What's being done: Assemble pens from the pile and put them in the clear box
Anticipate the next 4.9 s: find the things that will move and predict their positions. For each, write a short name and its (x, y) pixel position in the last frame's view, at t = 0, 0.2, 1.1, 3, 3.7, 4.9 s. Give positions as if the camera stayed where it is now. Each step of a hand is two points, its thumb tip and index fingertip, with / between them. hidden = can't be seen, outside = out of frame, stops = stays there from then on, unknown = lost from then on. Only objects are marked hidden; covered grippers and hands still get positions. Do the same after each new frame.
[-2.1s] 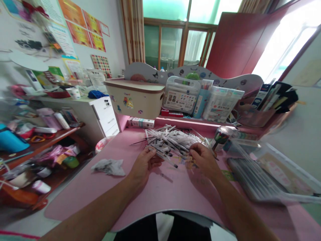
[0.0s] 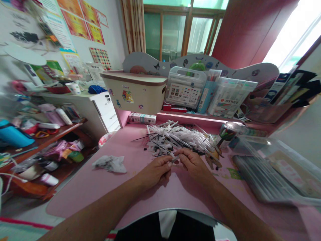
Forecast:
translucent pen with black end: (169, 165) (170, 165) (163, 151) hidden hidden hidden
left hand: (175, 164)/(178, 165) (175, 166)/(175, 170) (167, 149)/(165, 147) (172, 161)/(171, 156) (162, 149)/(161, 148) unknown
right hand: (179, 155)/(173, 158) (178, 159)/(174, 161) (172, 168)/(172, 156) unknown

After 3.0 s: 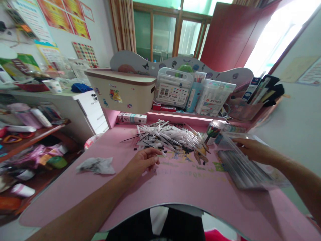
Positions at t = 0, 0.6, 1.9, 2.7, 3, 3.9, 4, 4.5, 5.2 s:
translucent pen with black end: hidden hidden hidden hidden hidden (147, 158) (144, 151) (141, 144) (144, 147)
left hand: (162, 158)/(161, 154) (151, 148)/(151, 147) unknown

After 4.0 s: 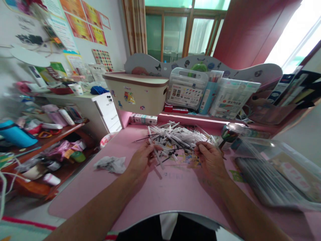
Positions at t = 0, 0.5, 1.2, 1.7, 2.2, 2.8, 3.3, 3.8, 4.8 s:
translucent pen with black end: (155, 153) (153, 146) (156, 149) (178, 158) (166, 147) (178, 154) (179, 157) (179, 157) (177, 160)
left hand: (156, 145)/(157, 145) (149, 145)/(153, 144) (155, 145)/(156, 144) (172, 167)/(176, 162) (170, 155)/(167, 153) (174, 165)/(175, 162) (173, 167)/(176, 163) (170, 167)/(177, 165) (168, 168)/(175, 169)
right hand: (198, 145)/(197, 144) (199, 144)/(199, 144) (199, 144)/(199, 144) (191, 153)/(193, 151) (179, 160)/(173, 155) (185, 158)/(182, 154) (191, 151)/(188, 148) (191, 152)/(186, 152) (191, 155)/(189, 157)

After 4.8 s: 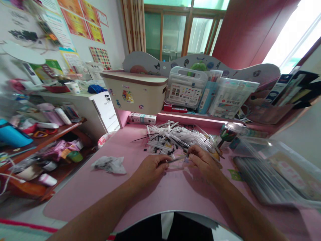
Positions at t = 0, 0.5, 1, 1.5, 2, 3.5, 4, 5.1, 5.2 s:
translucent pen with black end: (176, 159) (177, 160) (176, 160) (152, 145) (152, 147) (167, 157) (167, 157) (298, 137) (296, 138)
left hand: (167, 167)/(174, 168) (167, 167)/(175, 169) (168, 167)/(173, 168) (160, 148)/(159, 148) (159, 146)/(160, 148) (172, 158)/(169, 158) (173, 156)/(170, 158) (182, 176)/(175, 176) (182, 176)/(175, 176)
right hand: (190, 155)/(188, 156) (191, 154)/(189, 158) (189, 157)/(188, 161) (173, 163)/(168, 160) (180, 162)/(179, 163) (177, 165)/(178, 166) (175, 168)/(176, 169) (300, 128)/(320, 110) (299, 128)/(314, 113)

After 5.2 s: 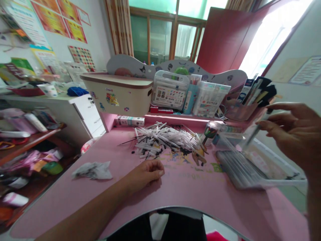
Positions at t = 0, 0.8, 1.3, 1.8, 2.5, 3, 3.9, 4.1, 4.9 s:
translucent pen barrel: hidden hidden hidden hidden (161, 160) (150, 167) (159, 165) (159, 165) (156, 162)
thin black ink refill: hidden hidden hidden hidden hidden hidden (177, 149) (176, 150) (160, 159)
left hand: (167, 173)/(162, 174) (168, 175)/(162, 175) (168, 174)/(163, 174) (168, 174)/(162, 175) (165, 163)/(165, 160) (153, 151)/(156, 153) (165, 166)/(167, 162) (165, 168)/(168, 162) (160, 162)/(165, 153)

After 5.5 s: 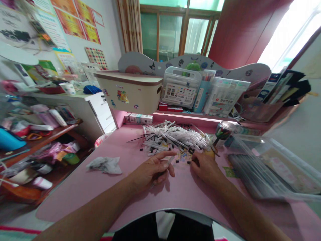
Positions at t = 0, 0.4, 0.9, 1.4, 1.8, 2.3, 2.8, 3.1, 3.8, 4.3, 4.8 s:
translucent pen barrel: (166, 165) (169, 169) (172, 173) (172, 174) (172, 172) (172, 171) (173, 170) (173, 170) (172, 171) (173, 171) (159, 158)
small black pen end piece: (193, 162) (188, 160) (181, 164) (181, 165) (181, 165) (181, 166) (182, 167) (182, 167) hidden hidden hidden
left hand: (170, 164)/(176, 154) (173, 169)/(178, 160) (177, 175)/(180, 172) (177, 174)/(180, 170) (174, 172)/(175, 180) (175, 173)/(176, 178) (173, 174)/(174, 181) (173, 174)/(175, 181) (173, 175)/(175, 184) (172, 175)/(176, 180) (167, 155)/(165, 157)
right hand: (194, 162)/(193, 164) (189, 159)/(185, 158) (183, 165)/(180, 165) (184, 166)/(179, 164) (184, 166)/(179, 165) (185, 166)/(180, 166) (185, 168)/(181, 163) (184, 165)/(186, 172) (183, 166)/(185, 172) (181, 164)/(183, 174) (183, 158)/(179, 151)

